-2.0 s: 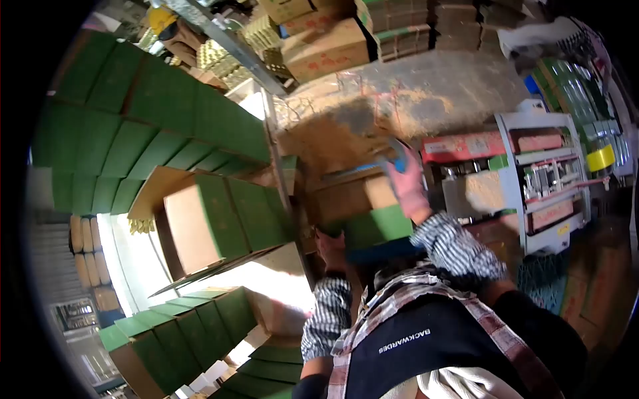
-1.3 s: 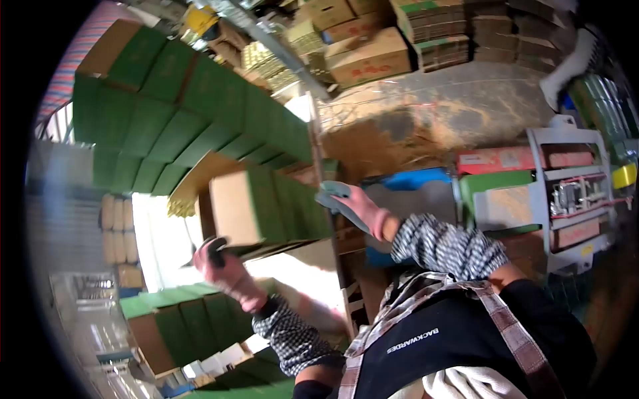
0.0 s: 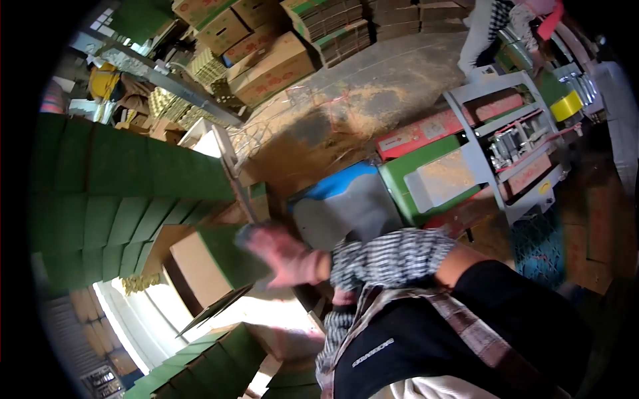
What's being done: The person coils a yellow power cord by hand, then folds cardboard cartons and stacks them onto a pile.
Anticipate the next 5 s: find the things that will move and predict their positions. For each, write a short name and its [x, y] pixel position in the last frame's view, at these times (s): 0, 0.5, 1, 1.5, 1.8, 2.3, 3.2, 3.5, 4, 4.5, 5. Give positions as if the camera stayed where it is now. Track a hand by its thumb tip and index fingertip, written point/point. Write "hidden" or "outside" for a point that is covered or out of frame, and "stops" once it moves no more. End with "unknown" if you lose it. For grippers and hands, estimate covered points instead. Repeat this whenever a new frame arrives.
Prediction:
green cardboard carton: [203, 266] [239, 240] [334, 212] [429, 179] [429, 179] [429, 179] hidden hidden hidden hidden hidden
green cardboard carton: hidden [230, 258] [230, 258] [230, 258] [221, 258] [337, 224] [470, 162] [470, 162] [470, 162] hidden hidden
green cardboard carton: hidden hidden hidden hidden [257, 249] [257, 249] [248, 259] [315, 234] [335, 219] [417, 182] hidden
left hand: [358, 246]/[342, 233] [242, 306]/[212, 297] [320, 233]/[298, 231] [366, 216]/[359, 201] [224, 260]/[204, 256] [345, 274]/[340, 249] [256, 258]/[239, 258] [321, 255]/[310, 238] [324, 241]/[298, 233] [364, 235]/[356, 223] [252, 370]/[258, 385]
right hand: [268, 286]/[245, 241] [330, 253]/[316, 243] [334, 204]/[326, 180] [359, 251]/[353, 220] [366, 238]/[360, 220] [357, 236]/[350, 208] [381, 231]/[382, 203] [367, 224]/[366, 197] [331, 206]/[323, 178] [370, 244]/[366, 214] [215, 359]/[195, 338]

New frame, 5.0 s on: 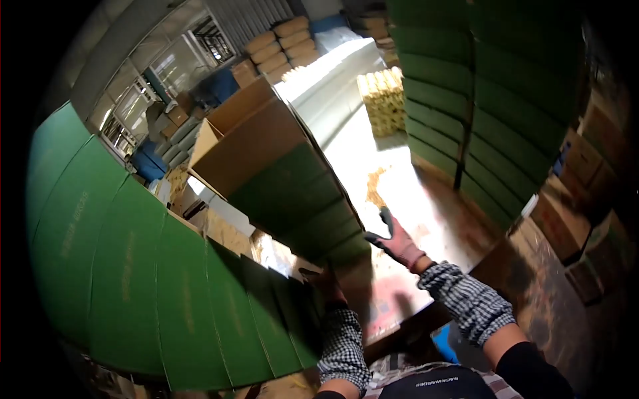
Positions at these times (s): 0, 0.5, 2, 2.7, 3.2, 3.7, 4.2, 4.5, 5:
stack of green cartons: [290, 185] [348, 180] [512, 259] stops
green cardboard carton: [255, 145] [323, 142] [486, 339] [518, 381] hidden hidden hidden hidden hidden
green cardboard carton: hidden hidden [490, 199] [490, 199] [559, 233] [515, 341] [566, 375] [581, 381] [581, 381]
green cardboard carton: hidden hidden hidden hidden hidden [461, 211] [461, 211] [475, 220] [523, 310]
left hand: [326, 261]/[302, 263] [393, 289]/[362, 276] [450, 346]/[470, 335] [498, 373]/[505, 361] [567, 288]/[570, 269] [472, 319]/[472, 296] [493, 366]/[498, 354] [489, 261]/[500, 252] [501, 329]/[508, 313]
right hand: [370, 237]/[386, 209] [412, 208]/[412, 206] [493, 359]/[502, 354] [500, 376]/[523, 367] [548, 283]/[533, 255] [519, 353]/[524, 351] [501, 367]/[521, 358] [509, 308]/[516, 297] [525, 345]/[518, 337]

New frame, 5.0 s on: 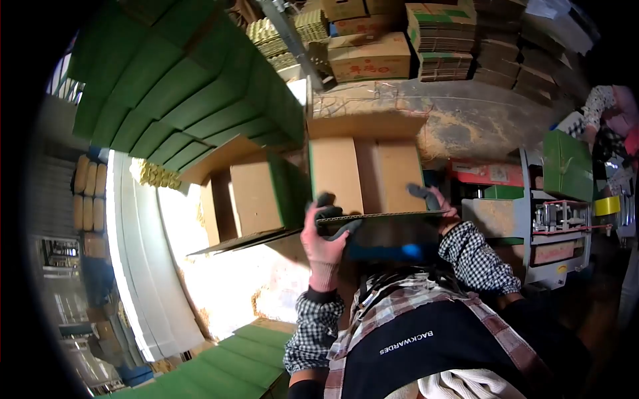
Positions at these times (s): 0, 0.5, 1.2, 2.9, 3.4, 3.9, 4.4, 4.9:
green cardboard carton: [366, 175] [403, 197] [478, 212] hidden hidden hidden hidden hidden
green cardboard carton: [243, 199] [243, 199] [253, 183] [514, 205] hidden hidden hidden hidden
green cardboard carton: hidden hidden hidden [339, 201] [410, 208] [476, 204] [499, 202] hidden
green cardboard carton: hidden hidden hidden hidden [298, 208] [298, 208] [352, 203] [396, 208]
left hand: [347, 224]/[330, 210] [377, 225]/[366, 215] [210, 240]/[206, 223] [325, 199]/[316, 196] [385, 229]/[379, 203] [407, 218]/[407, 211] [376, 226]/[368, 207] [372, 222]/[352, 206]
right hand: [413, 189]/[400, 189] [408, 224]/[413, 199] [308, 192]/[303, 187] [424, 227]/[427, 206] [420, 197]/[423, 177] [425, 237]/[434, 210] [414, 219]/[417, 203] [403, 188]/[408, 164]

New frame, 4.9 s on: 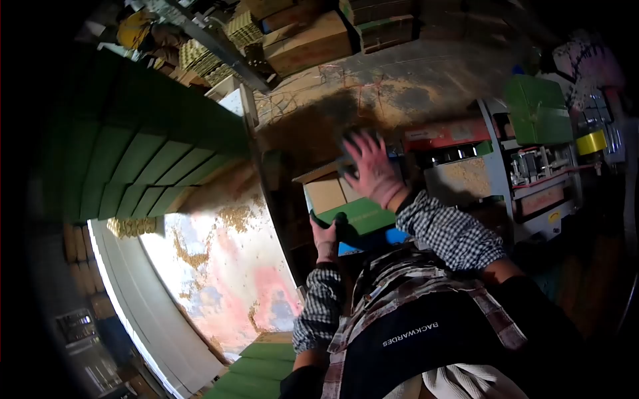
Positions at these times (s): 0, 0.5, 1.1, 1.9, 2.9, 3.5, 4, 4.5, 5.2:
green cardboard carton: [349, 201] [456, 177] hidden hidden hidden hidden hidden hidden hidden
tall stack of green cartons: [255, 371] [255, 371] outside [188, 371] [164, 287] [158, 290] [159, 248] stops
left hand: [336, 217]/[312, 206] [395, 231]/[388, 221] [337, 374]/[323, 377] [280, 335]/[269, 332] [252, 279]/[246, 266] [260, 290]/[247, 282] unknown
right hand: [351, 179]/[350, 152] [400, 227]/[402, 196] unknown

